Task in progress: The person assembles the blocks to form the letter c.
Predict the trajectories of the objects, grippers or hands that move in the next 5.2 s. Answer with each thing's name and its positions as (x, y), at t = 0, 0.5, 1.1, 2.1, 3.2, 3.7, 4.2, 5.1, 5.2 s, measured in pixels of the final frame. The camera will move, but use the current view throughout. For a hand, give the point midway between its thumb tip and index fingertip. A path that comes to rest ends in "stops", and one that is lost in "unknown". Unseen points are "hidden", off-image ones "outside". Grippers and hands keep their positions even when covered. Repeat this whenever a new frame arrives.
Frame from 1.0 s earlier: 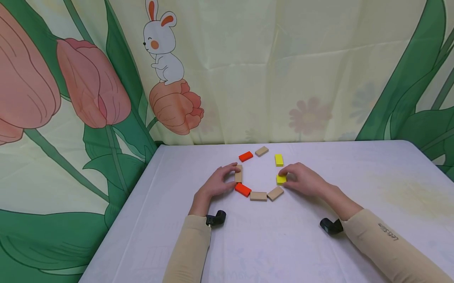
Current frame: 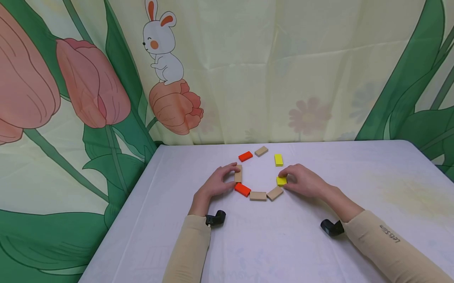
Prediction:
right hand: (284, 183) (284, 183) (285, 182) (277, 169) (262, 156) (257, 153) (251, 155) stops

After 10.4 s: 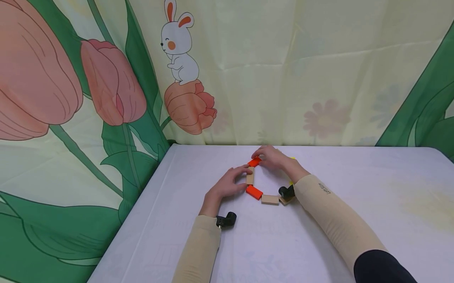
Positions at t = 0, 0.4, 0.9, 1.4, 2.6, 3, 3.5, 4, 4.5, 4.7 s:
right hand: (258, 161) (260, 158) (264, 156) (268, 153) (275, 155) (277, 156) (277, 157) (274, 156) (271, 156) (269, 157)

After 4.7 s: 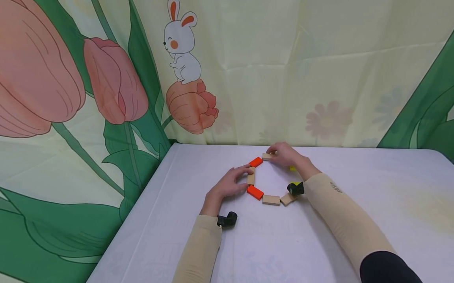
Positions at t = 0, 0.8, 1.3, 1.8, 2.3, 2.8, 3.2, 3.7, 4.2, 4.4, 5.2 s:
right hand: (271, 157) (270, 158) (270, 159) (271, 158) (272, 158) (276, 156) (280, 156) (284, 158) (290, 161) (291, 162) (293, 164)

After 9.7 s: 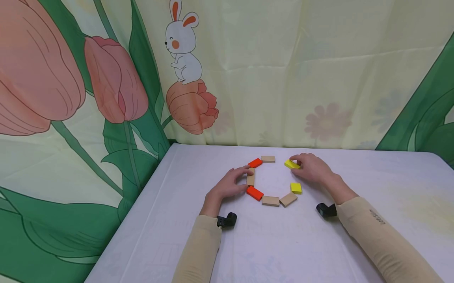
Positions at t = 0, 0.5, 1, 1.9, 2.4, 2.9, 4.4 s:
yellow rectangular block: (292, 164) (291, 165) (290, 163) (287, 161) (285, 161) stops
right hand: (295, 167) (294, 166) (292, 165) (289, 162) (288, 161) (286, 162) (286, 165)

